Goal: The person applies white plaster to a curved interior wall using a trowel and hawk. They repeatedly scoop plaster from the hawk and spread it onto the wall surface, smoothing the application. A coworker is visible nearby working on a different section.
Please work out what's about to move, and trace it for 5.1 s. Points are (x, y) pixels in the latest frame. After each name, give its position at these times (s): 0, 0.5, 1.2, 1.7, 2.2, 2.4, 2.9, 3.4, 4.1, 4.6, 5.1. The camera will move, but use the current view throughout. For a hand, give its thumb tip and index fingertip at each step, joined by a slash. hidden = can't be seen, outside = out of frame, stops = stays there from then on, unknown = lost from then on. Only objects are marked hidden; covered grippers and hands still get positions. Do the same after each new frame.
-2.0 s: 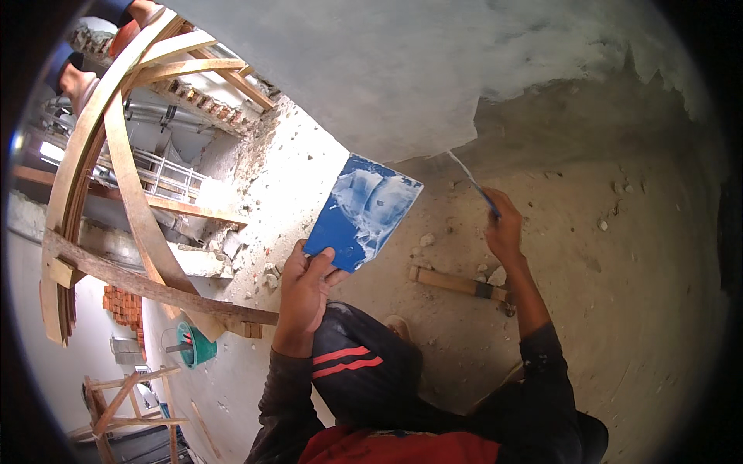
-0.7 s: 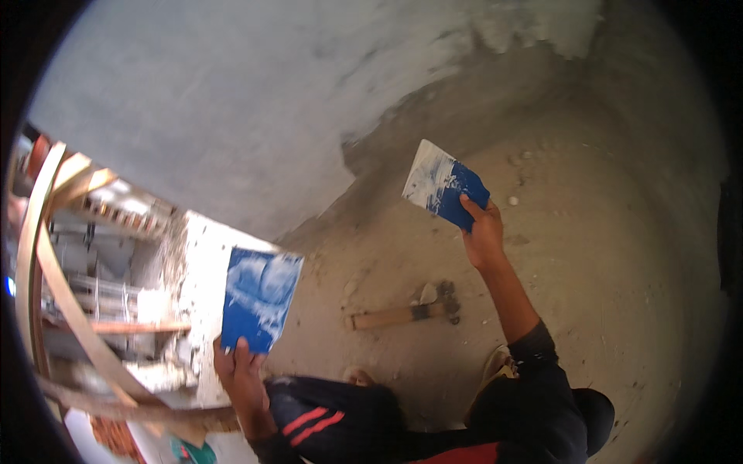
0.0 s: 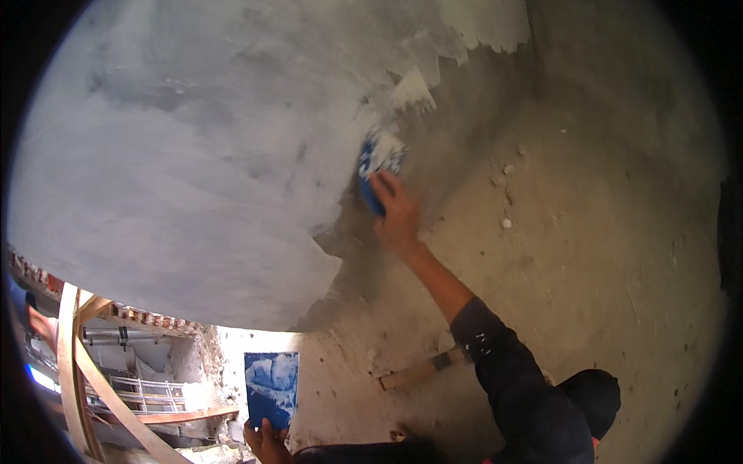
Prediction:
wide blue plastic scraper: (272, 389) (276, 382) (279, 382) (274, 391) (274, 389) (273, 388) (277, 386) (276, 379) (278, 377) (291, 426) outside
blue plastic scraper with white-coated edge: (380, 168) (426, 104) (336, 227) (397, 132) (392, 155) (343, 186) (413, 96) (340, 254) (352, 318) (603, 279) hidden
left hand: (264, 422)/(254, 414) (262, 415)/(253, 407) (267, 416)/(260, 407) (266, 423)/(258, 417) (266, 422)/(259, 415) (269, 419)/(262, 414) (271, 420)/(266, 412) (272, 412)/(263, 404) (276, 410)/(268, 406) (270, 454)/(268, 444) outside
right hand: (386, 212)/(374, 175) (442, 138)/(423, 99) (361, 255)/(336, 228) (411, 161)/(397, 129) (395, 190)/(392, 151) (350, 222)/(337, 192) (429, 127)/(418, 93) (365, 282)/(344, 265) (372, 344)/(360, 325) (610, 312)/(613, 275) unknown

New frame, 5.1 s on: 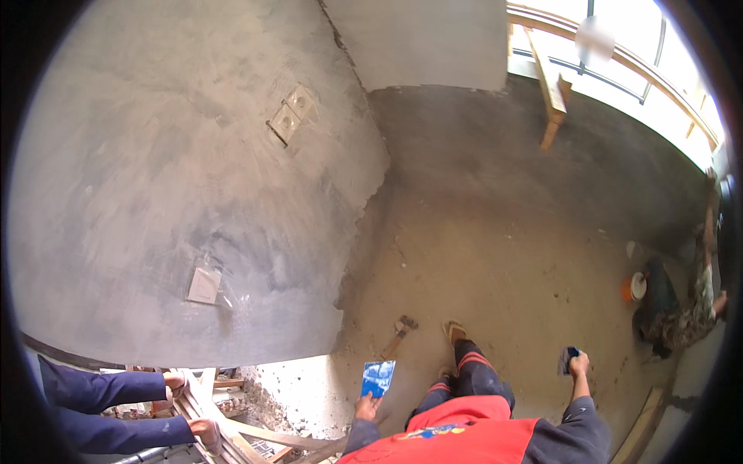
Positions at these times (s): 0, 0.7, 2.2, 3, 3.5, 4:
wide blue plastic scraper: (376, 379) (393, 382) (638, 252) (644, 229) (628, 224) (603, 234)
blue plastic scraper with white-coated edge: (568, 361) (530, 439) (656, 269) (651, 253) (636, 250) (610, 258)
left hand: (369, 394)/(369, 392) (387, 388)/(391, 389) (640, 272)/(635, 270) (650, 257)/(644, 253) (636, 249)/(628, 244) (604, 251)/(598, 248)
right hand: (574, 359)/(574, 354) (536, 443)/(537, 440) (655, 281)/(655, 279) (648, 299)/(646, 298) (647, 353)/(647, 355) (645, 303)/(645, 302)

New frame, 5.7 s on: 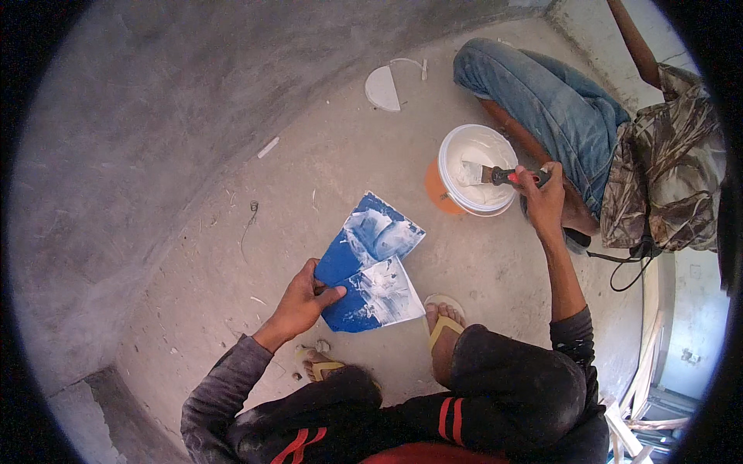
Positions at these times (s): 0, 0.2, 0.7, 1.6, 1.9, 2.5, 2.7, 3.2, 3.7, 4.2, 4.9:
putty knife with black and red handle: (502, 175) (502, 177) (499, 179) (484, 167) (488, 174) (514, 200) (517, 199) (502, 222) (483, 244) (482, 247) (487, 250)
left hand: (344, 289)/(333, 269) (344, 286)/(333, 267) (346, 286)/(335, 268) (344, 287)/(334, 269) (348, 291)/(338, 271) (350, 288)/(341, 270) (352, 287)/(343, 266) (354, 285)/(348, 264) stops
right hand: (523, 169)/(541, 173) (525, 169)/(539, 172) (523, 170)/(534, 173) (514, 156)/(527, 157) (524, 166)/(532, 170) (547, 222)/(542, 220) (550, 230)/(546, 226) (525, 247)/(540, 239) (453, 298)/(479, 276) (449, 311)/(470, 294) (458, 319)/(485, 306)

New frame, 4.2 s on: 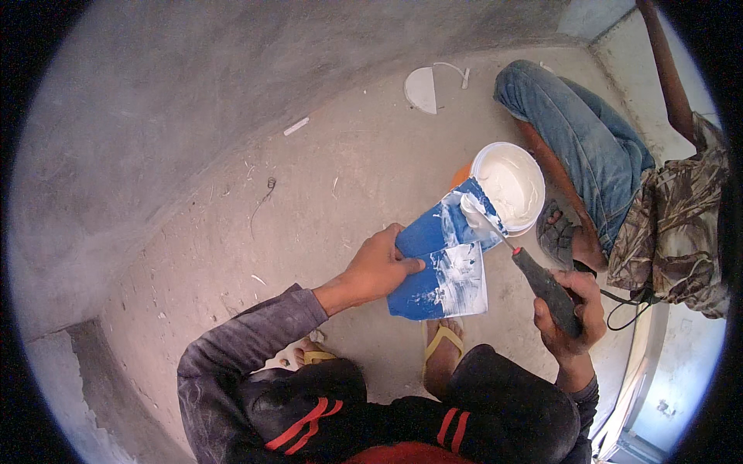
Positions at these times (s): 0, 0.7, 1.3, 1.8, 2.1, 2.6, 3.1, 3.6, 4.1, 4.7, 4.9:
wide blue plastic scraper: (450, 220) (453, 222) (449, 219) (449, 221) (446, 222) (450, 224) (452, 223) (450, 222) (448, 217) (449, 203) (462, 201)
blue plastic scraper with white-coated edge: (441, 282) (443, 283) (446, 283) (443, 284) (441, 287) (438, 291) (442, 283) (441, 284) (428, 278) (423, 268) (432, 267)
putty knife with black and red handle: (521, 258) (528, 261) (523, 256) (520, 254) (518, 245) (526, 239) (527, 254) (532, 257) (554, 252) (557, 253) (576, 245)
left hand: (421, 264)/(409, 246) (425, 265)/(412, 244) (423, 264)/(411, 244) (421, 261)/(415, 239) (421, 257)/(411, 241) (420, 239)/(408, 237) (418, 231)/(403, 243) (412, 231)/(397, 251) (406, 219)/(390, 245) (404, 208)/(389, 231) (419, 207)/(402, 231)
right hand: (532, 299)/(566, 281) (539, 309)/(570, 295) (533, 301)/(569, 302) (525, 294)/(567, 299) (527, 287)/(551, 262) (533, 273)/(558, 251) (534, 298)/(562, 281) (542, 305)/(568, 298) (546, 295)/(571, 291) (548, 293)/(571, 286) (564, 285)/(585, 281)

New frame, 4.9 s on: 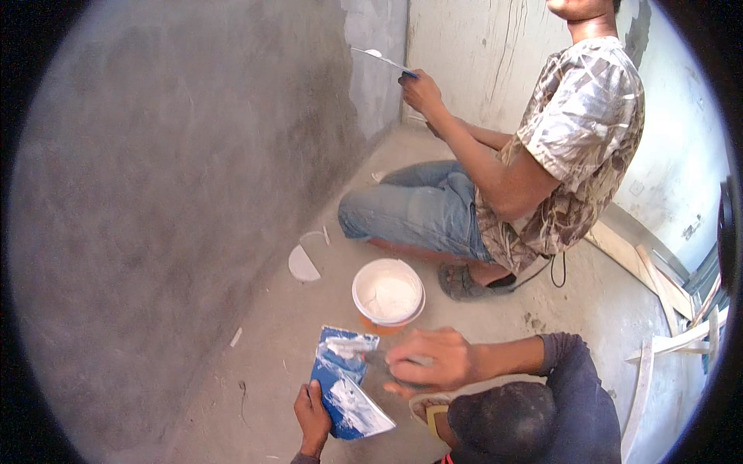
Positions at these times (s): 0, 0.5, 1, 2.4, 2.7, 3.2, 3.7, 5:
putty knife with black and red handle: (377, 356) (360, 342) (359, 330) (365, 317) (382, 306) (375, 326) (375, 331) (402, 322)
left hand: (314, 382)/(318, 400) (314, 372)/(319, 387) (319, 371)/(325, 384) stops
right hand: (394, 380)/(401, 370) (412, 366)/(417, 347) (412, 359)/(415, 334) (418, 336)/(423, 310) (432, 305)/(442, 284) (423, 339)/(433, 319) (424, 342)/(426, 324) (443, 308)/(446, 298)

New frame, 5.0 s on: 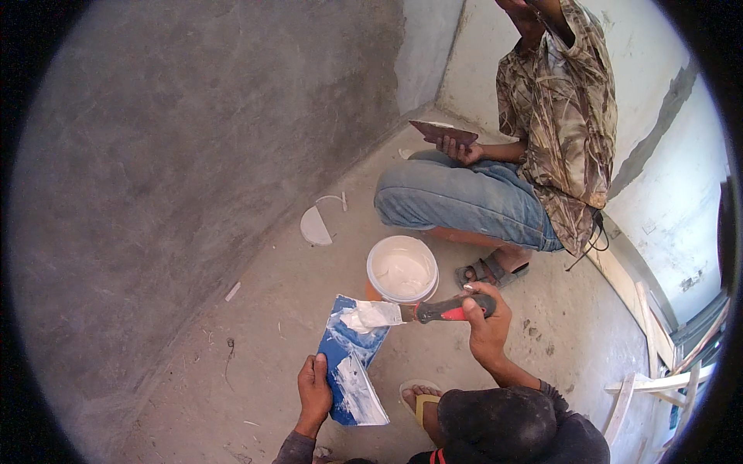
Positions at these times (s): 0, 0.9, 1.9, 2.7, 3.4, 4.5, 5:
wide blue plastic scraper: (353, 333) (350, 321) (347, 313) (351, 298) (458, 313) hidden hidden
blue plastic scraper with white-coated edge: (354, 392) (356, 388) (361, 384) (406, 344) (550, 238) hidden hidden
putty knife with black and red handle: (424, 312) (465, 256) (461, 222) (502, 243) hidden hidden hidden
left hand: (321, 356)/(328, 370) (316, 346)/(326, 363) (313, 339)/(326, 358) (343, 338)/(356, 343) (462, 396)/(460, 383) unknown
right hand: (464, 302)/(468, 291) (502, 257)/(495, 258) (492, 216)/(486, 223) (415, 389)/(407, 369) (605, 211)/(566, 220) unknown

